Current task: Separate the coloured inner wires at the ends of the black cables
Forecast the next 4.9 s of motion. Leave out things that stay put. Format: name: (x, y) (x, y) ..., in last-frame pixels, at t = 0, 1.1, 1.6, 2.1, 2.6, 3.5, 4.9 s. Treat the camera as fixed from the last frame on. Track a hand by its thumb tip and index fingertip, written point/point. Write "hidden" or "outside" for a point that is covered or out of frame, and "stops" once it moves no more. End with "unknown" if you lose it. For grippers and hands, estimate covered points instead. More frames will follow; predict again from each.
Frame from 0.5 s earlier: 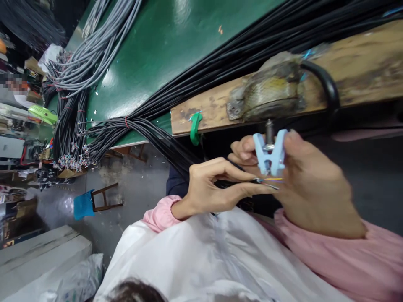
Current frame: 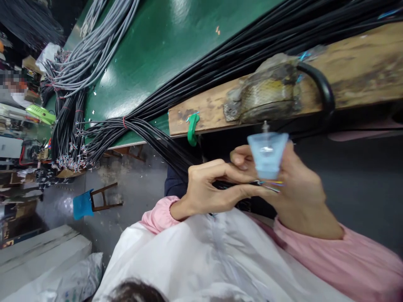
bundle of black cables: (161, 141) (155, 141) (153, 128) (154, 144) (157, 147) (159, 145) (160, 143)
left hand: (287, 204)/(248, 190) (130, 60)/(135, 56) unknown
right hand: (285, 143)/(235, 155) (183, 185)/(173, 168) (178, 189)/(178, 190) (179, 193)/(182, 190) (227, 185)/(219, 182) (241, 184)/(233, 190) (256, 179)/(254, 189)

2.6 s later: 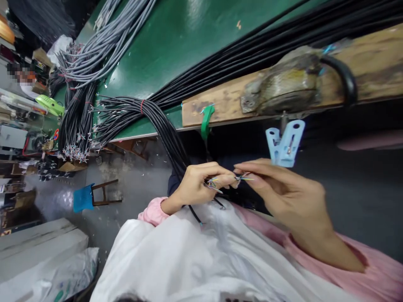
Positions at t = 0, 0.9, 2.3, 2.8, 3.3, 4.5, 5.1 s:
left hand: (241, 179)/(233, 187) (244, 182)/(239, 189) (250, 203)/(258, 205) (278, 190)/(270, 197) (283, 190)/(274, 197) (245, 183)/(245, 181) (255, 192)/(240, 188)
right hand: (240, 173)/(231, 172) (255, 172)/(246, 178) (273, 165)/(269, 176) (331, 107)/(274, 149) (338, 109)/(264, 150) (258, 177)/(249, 174) (263, 174)/(258, 181)

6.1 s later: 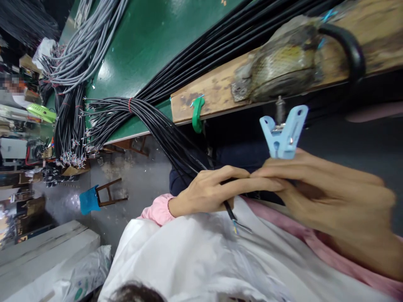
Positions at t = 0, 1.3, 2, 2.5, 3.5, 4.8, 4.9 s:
left hand: (232, 185)/(268, 182) (314, 187)/(251, 183) (324, 172)/(255, 175) (256, 183)/(244, 171) (260, 189)/(248, 181) (220, 205)/(248, 217) (220, 201)/(244, 214)
right hand: (263, 175)/(260, 186) (297, 110)/(252, 131) (335, 90)/(256, 136) (280, 156)/(279, 160) (251, 169)/(252, 176) (255, 189)/(248, 199) (255, 189)/(248, 201)

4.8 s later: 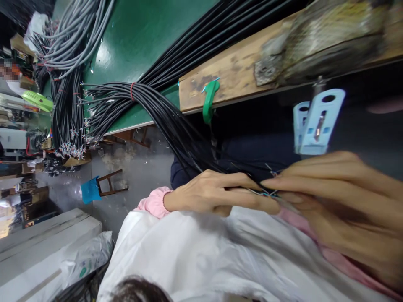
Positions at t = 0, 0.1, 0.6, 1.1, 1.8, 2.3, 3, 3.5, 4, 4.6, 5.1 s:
bundle of black cables: (170, 124) (170, 123) (167, 119) (168, 118) (166, 123) (171, 133) (181, 146) (161, 113) (164, 122) stops
light blue plastic clip: (317, 123) (317, 123) (309, 124) (316, 122) (309, 125) stops
left hand: (224, 199)/(253, 212) (224, 196)/(249, 209) (247, 183)/(296, 196) (289, 165)/(326, 173) (250, 194)/(267, 218) (201, 35)/(198, 29) unknown
right hand: (270, 186)/(261, 197) (269, 186)/(261, 199) (305, 105)/(260, 128) (340, 90)/(274, 135) (261, 149)/(236, 147) (200, 181)/(190, 177) (187, 182)/(181, 184) (189, 190)/(190, 189) unknown

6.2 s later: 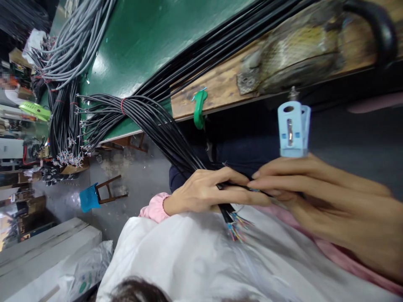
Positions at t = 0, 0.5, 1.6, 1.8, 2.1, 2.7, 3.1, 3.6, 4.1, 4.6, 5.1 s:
left hand: (249, 201)/(249, 200) (271, 197)/(255, 190) (334, 176)/(267, 173) (332, 183)/(271, 170) (300, 193)/(273, 177) (246, 183)/(248, 177) (234, 191)/(249, 186) (233, 192)/(246, 189) (262, 194)/(267, 172) (254, 209)/(264, 200) (269, 200)/(257, 185)
right hand: (265, 179)/(257, 189) (286, 170)/(277, 183) unknown

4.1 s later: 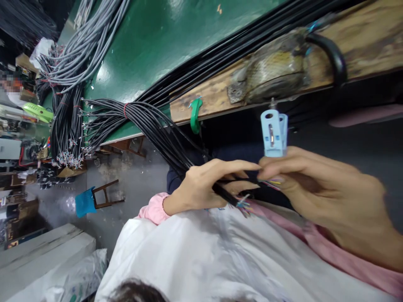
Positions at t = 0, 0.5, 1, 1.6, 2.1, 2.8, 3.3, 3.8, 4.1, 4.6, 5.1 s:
left hand: (251, 190)/(256, 172) (246, 206)/(255, 199) (258, 196)/(248, 184) (269, 183)/(253, 181) (270, 166)/(265, 165) (283, 176)/(263, 165) (253, 184)/(252, 179) (228, 180)/(235, 178) (222, 181)/(235, 185) (223, 183)/(234, 191) (235, 185)/(250, 170)
right hand: (255, 173)/(254, 181) (269, 172)/(261, 183) (262, 180)/(248, 190) (278, 120)/(255, 144) (307, 102)/(242, 135) (302, 103)/(240, 140) (284, 161)/(270, 172) (253, 168)/(248, 169) (251, 172)/(238, 174) (254, 174)/(246, 184) (256, 172)/(250, 176)

